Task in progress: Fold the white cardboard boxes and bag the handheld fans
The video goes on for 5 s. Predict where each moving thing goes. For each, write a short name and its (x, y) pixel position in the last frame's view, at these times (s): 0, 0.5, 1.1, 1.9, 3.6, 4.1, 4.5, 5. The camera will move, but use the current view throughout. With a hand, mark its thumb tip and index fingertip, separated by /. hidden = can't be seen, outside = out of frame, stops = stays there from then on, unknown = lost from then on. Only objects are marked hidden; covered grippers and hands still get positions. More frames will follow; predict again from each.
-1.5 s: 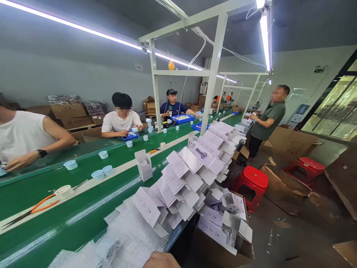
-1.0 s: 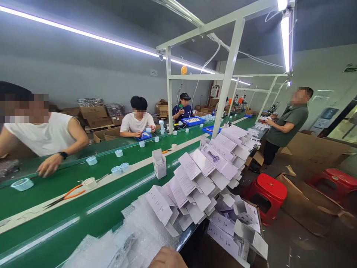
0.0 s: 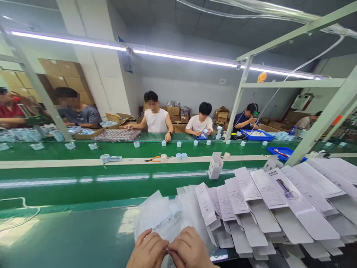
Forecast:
clear bubble wrap bag: (169, 237) (157, 233) (165, 221) (163, 214) (140, 214) (140, 224) (142, 224) (146, 223)
left hand: (158, 246)/(168, 249) (148, 243)/(158, 238) (147, 244)/(154, 242) (142, 230)/(151, 218) (148, 235)/(148, 221) (157, 230)/(157, 218) unknown
right hand: (172, 251)/(169, 251) (164, 238)/(158, 241) (178, 236)/(168, 239) (180, 225)/(173, 225) unknown

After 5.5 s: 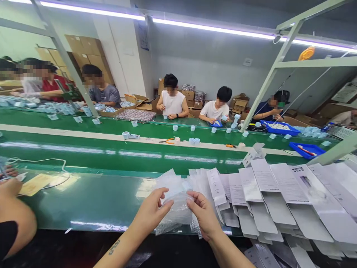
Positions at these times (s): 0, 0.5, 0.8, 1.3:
clear bubble wrap bag: (177, 198) (186, 216) (188, 221) (194, 221)
left hand: (171, 199)/(170, 193) (177, 215)/(179, 215) (186, 226)/(182, 222) (191, 226)/(185, 225)
right hand: (185, 201)/(185, 196) (189, 228)/(193, 222) (191, 241)/(196, 229) (201, 227)/(208, 228)

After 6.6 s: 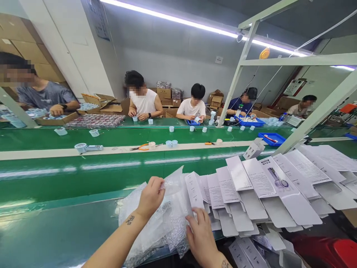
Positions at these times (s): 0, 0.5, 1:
clear bubble wrap bag: (174, 190) (183, 205) (179, 205)
left hand: (158, 188)/(164, 185) (183, 216)/(189, 208) (190, 219)/(196, 204)
right hand: (191, 226)/(185, 219) (203, 208)/(197, 193) (200, 212)/(193, 197)

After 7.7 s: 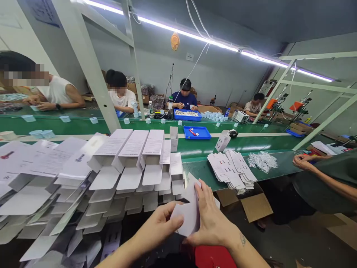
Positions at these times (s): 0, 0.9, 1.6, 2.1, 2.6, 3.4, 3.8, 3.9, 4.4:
white cardboard fan box: (191, 210) (185, 234) (186, 267) (190, 227) (184, 227) (181, 242) (168, 223) (176, 221) (166, 231)
left hand: (181, 210)/(189, 203) (175, 223)/(169, 218) (182, 238)/(197, 227) (186, 224)/(189, 218) (172, 209)/(177, 200) (171, 212)/(178, 195) (169, 201)/(171, 190) (171, 207)/(174, 193) (160, 212)/(170, 193)
right hand: (186, 248)/(197, 184) outside/(187, 207) outside/(180, 208) (181, 239)/(196, 182) (182, 217)/(196, 185) (188, 214)/(180, 210) (162, 245)/(176, 205) (162, 243)/(177, 208) (157, 257)/(167, 213)

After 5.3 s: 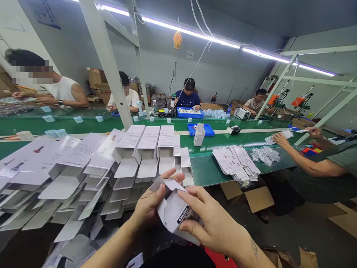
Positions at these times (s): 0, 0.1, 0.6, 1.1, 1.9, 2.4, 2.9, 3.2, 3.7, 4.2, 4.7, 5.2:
white cardboard fan box: (176, 211) (175, 209) (181, 220) (181, 222) (189, 214) (179, 213) (181, 207) (181, 204) (178, 203) (181, 226) (181, 222) (176, 238)
left hand: (166, 183)/(174, 172) (168, 183)/(176, 173) (180, 193)/(186, 184) (166, 180)/(168, 172) (174, 203)/(167, 199) (177, 213)/(168, 225) (177, 208)/(169, 212) (177, 202)/(175, 206) (168, 197)/(174, 203) (179, 198)/(181, 181) (178, 211)/(186, 195) (181, 226)/(173, 208)
right hand: (183, 227)/(177, 195) (181, 228)/(176, 195) (180, 250)/(178, 203) (186, 250)/(189, 188) (182, 209)/(190, 177) (169, 236)/(182, 180) (171, 236)/(186, 181) (170, 225)/(178, 195) (172, 223)/(175, 195) (184, 227)/(177, 215) (174, 248)/(179, 205) (174, 266)/(179, 211)

